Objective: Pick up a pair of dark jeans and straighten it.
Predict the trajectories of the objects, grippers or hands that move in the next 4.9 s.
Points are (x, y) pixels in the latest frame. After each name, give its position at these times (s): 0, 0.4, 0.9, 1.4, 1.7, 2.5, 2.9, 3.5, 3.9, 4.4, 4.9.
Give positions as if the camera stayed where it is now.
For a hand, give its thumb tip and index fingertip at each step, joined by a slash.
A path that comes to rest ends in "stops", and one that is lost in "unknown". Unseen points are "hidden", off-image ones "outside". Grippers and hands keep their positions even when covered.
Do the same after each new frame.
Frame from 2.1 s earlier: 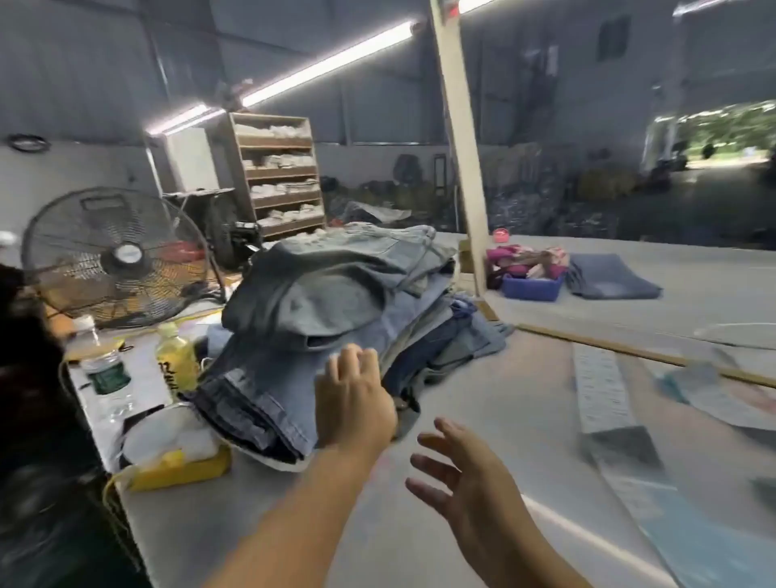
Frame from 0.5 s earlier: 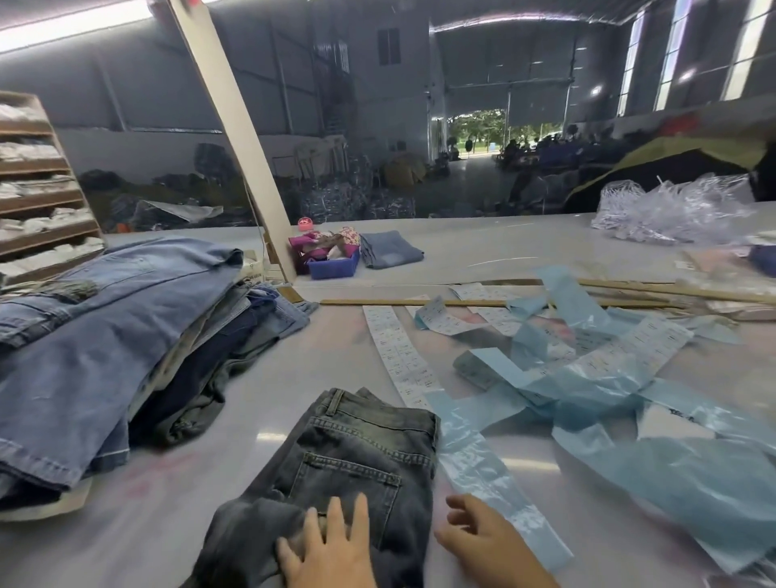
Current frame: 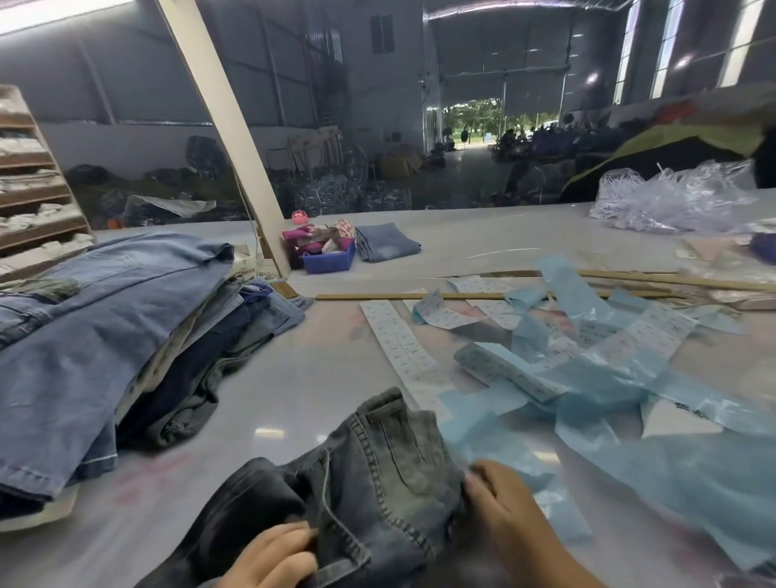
dark faded jeans: (327, 509) (334, 523) (292, 575) outside outside outside outside outside outside outside outside
right hand: (468, 474)/(460, 476) (468, 503)/(464, 467) (476, 525)/(473, 545) (501, 533)/(498, 494) (546, 572)/(534, 569) outside/(556, 554) outside (484, 584)/(481, 584) (455, 565)/(467, 587) (508, 556)/(507, 563) (528, 587)/outside

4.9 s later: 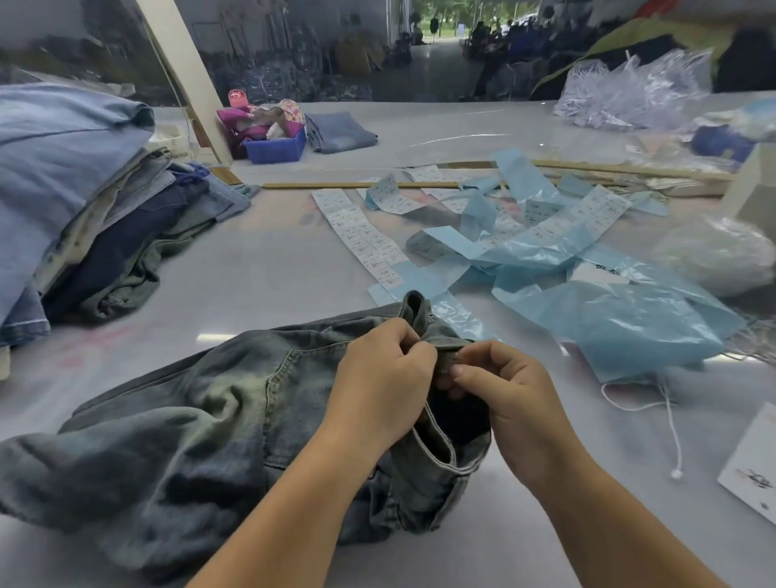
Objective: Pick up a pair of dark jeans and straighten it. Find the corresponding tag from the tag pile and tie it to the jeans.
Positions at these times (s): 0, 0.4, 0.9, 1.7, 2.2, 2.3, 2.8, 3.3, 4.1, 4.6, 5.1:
dark faded jeans: (249, 436) (253, 437) (253, 442) (253, 438) (254, 440) (253, 441) (256, 440) (270, 445) (300, 378) stops
left hand: (421, 349)/(424, 361) (434, 369)/(433, 381) (431, 373)/(430, 383) (443, 384)/(442, 397) (441, 399)/(450, 403) (444, 398)/(452, 401) (450, 395)/(454, 400) (496, 387)/(485, 355) (427, 290)/(416, 288) (413, 277)/(417, 266) (408, 269)/(401, 263)
right hand: (448, 377)/(451, 371) (448, 383)/(443, 399) (463, 399)/(463, 400) (451, 385)/(449, 402) (464, 411)/(468, 414) (468, 414)/(474, 416) (483, 412)/(485, 418) (508, 392)/(507, 401) (436, 298)/(437, 280) (410, 257)/(421, 257) (411, 278)/(398, 270)

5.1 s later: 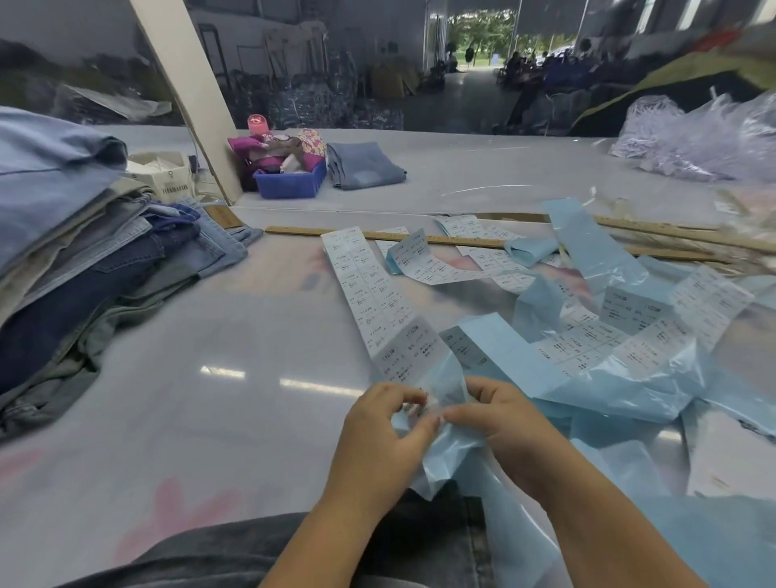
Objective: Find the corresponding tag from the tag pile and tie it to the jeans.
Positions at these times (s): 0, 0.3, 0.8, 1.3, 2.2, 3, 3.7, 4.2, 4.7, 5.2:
strip of white stickers on blue backing: (390, 321) (399, 320) (399, 321) (394, 323) (399, 335) (393, 333) (384, 300) (394, 320) stops
small white size sticker: hidden hidden hidden hidden hidden hidden (569, 365) outside (757, 454) outside
crumpled light blue backing sheet: (709, 539) (709, 539) (709, 539) (709, 539) (709, 539) (709, 539) (709, 539) (709, 539) (709, 539) outside
left hand: (440, 412)/(431, 400) (442, 409)/(440, 405) (455, 432)/(436, 440) (438, 418)/(441, 424) (451, 432)/(458, 422) (447, 431)/(437, 425) (566, 363)/(560, 378) outside (759, 463)/(765, 447) (772, 467)/(764, 453)
right hand: (444, 424)/(425, 408) (452, 434)/(425, 404) (461, 436)/(439, 372) (478, 444)/(463, 380) (472, 436)/(464, 372) (482, 439)/(471, 374) (537, 453)/(528, 408) outside outside outside

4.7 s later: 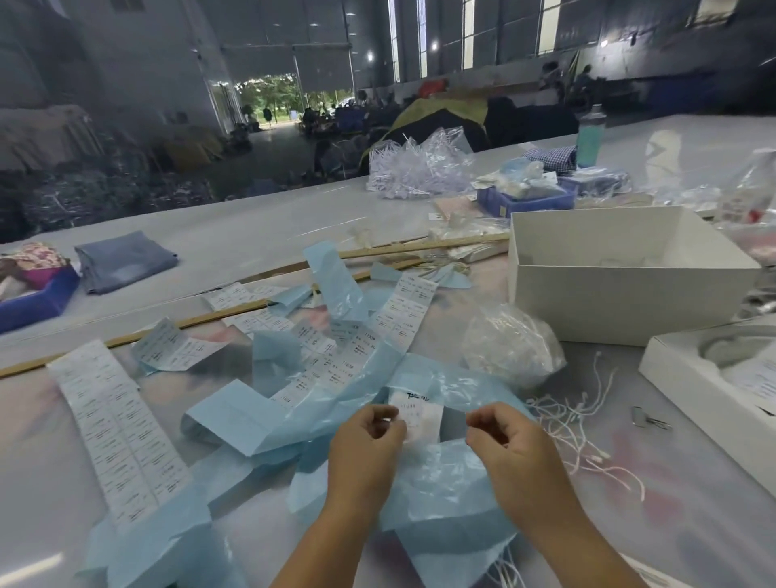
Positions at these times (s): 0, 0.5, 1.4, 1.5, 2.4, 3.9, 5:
small white size sticker: (398, 421) (418, 418) (414, 426) (414, 426) hidden hidden hidden
white paper hang tag: (418, 418) (418, 418) (419, 448) (414, 446) (416, 423) (437, 400) outside
white tag string: hidden hidden hidden hidden (562, 450) (536, 488) outside
crumpled light blue backing sheet: (449, 503) (447, 523) (415, 554) (411, 555) (438, 536) stops
left hand: (401, 426)/(400, 413) (412, 423)/(408, 415) (423, 423)/(385, 414) (422, 427)/(377, 437) (436, 439)/(398, 422) (425, 491)/(423, 456) outside
right hand: (467, 435)/(463, 436) (435, 421)/(435, 420) (448, 502)/(424, 493) (444, 499)/(427, 487) (546, 469)/(547, 443) (535, 450)/(536, 465) outside

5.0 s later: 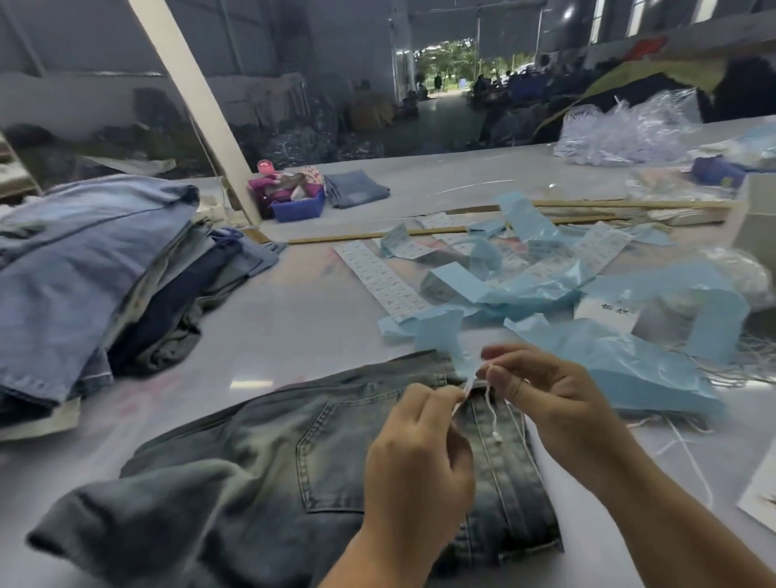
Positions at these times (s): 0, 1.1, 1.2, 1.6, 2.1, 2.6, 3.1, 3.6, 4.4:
small white size sticker: hidden hidden (481, 465) (476, 461) (476, 466) (473, 449) (507, 467) (510, 492) (472, 482)
white paper hang tag: (466, 390) (480, 471) (479, 473) (471, 471) (479, 481) (470, 458) (507, 467) (508, 492) (470, 479)
white tag string: (491, 406) (533, 467) (534, 464) (493, 403) (484, 405) (533, 456) (490, 385) (491, 390) (483, 386)
left hand: (448, 432)/(466, 395) (494, 415)/(465, 377) (486, 407)/(474, 379) (488, 402)/(498, 403) (482, 403)/(485, 407) (490, 375)/(492, 386) (471, 371)/(475, 380) (480, 370)/(491, 375) (467, 380)/(488, 386)
right hand: (486, 376)/(476, 381) (509, 409)/(512, 417) (507, 407)/(511, 419) (491, 406)/(482, 424) (480, 409)/(476, 415) (498, 390)/(493, 395) (504, 384)/(510, 401) (493, 399)/(500, 417) (480, 394)/(481, 410)

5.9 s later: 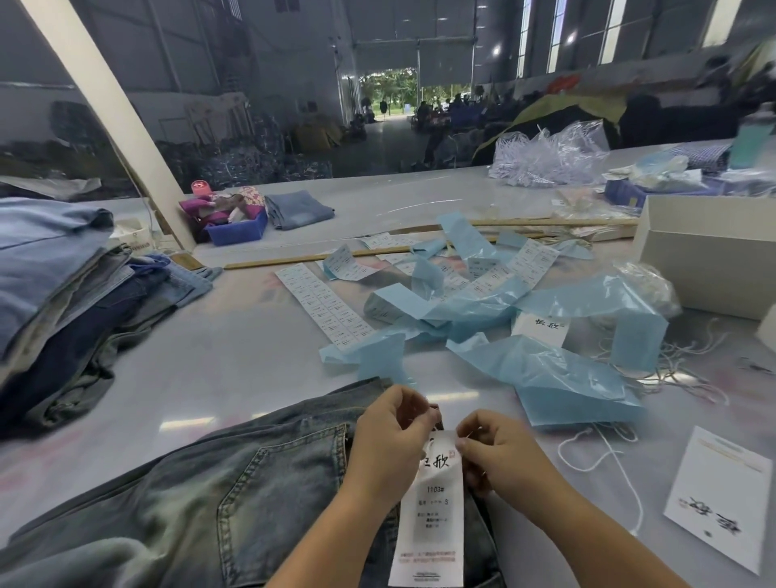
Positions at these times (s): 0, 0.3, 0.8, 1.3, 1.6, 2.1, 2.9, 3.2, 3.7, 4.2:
small white size sticker: (433, 512) (424, 519) (421, 517) (421, 522) (421, 517) (408, 511) (411, 513) hidden hidden hidden
white paper hang tag: (432, 512) (424, 517) (421, 523) (420, 519) (420, 515) (410, 513) (415, 516) (420, 515) (392, 508) (361, 500)
white tag string: (436, 427) (424, 424) (417, 418) (418, 418) (420, 417) (423, 415) (429, 422) stops
left hand: (437, 411)/(431, 415) (420, 414)/(418, 418) (409, 420)/(407, 417) (404, 422)/(402, 419) (413, 412)/(410, 418) (410, 411)/(423, 403) (421, 417)/(432, 413) (433, 415)/(442, 413) (428, 418)/(436, 417) (428, 419)/(433, 417)
right hand: (459, 445)/(459, 446) (455, 444)/(439, 451) (419, 465)/(399, 446) (418, 458)/(419, 464) (437, 427)/(434, 436) (433, 422)/(423, 416) (428, 414)/(428, 416) (435, 415)/(440, 411) (430, 422)/(428, 422) (433, 422)/(433, 427)

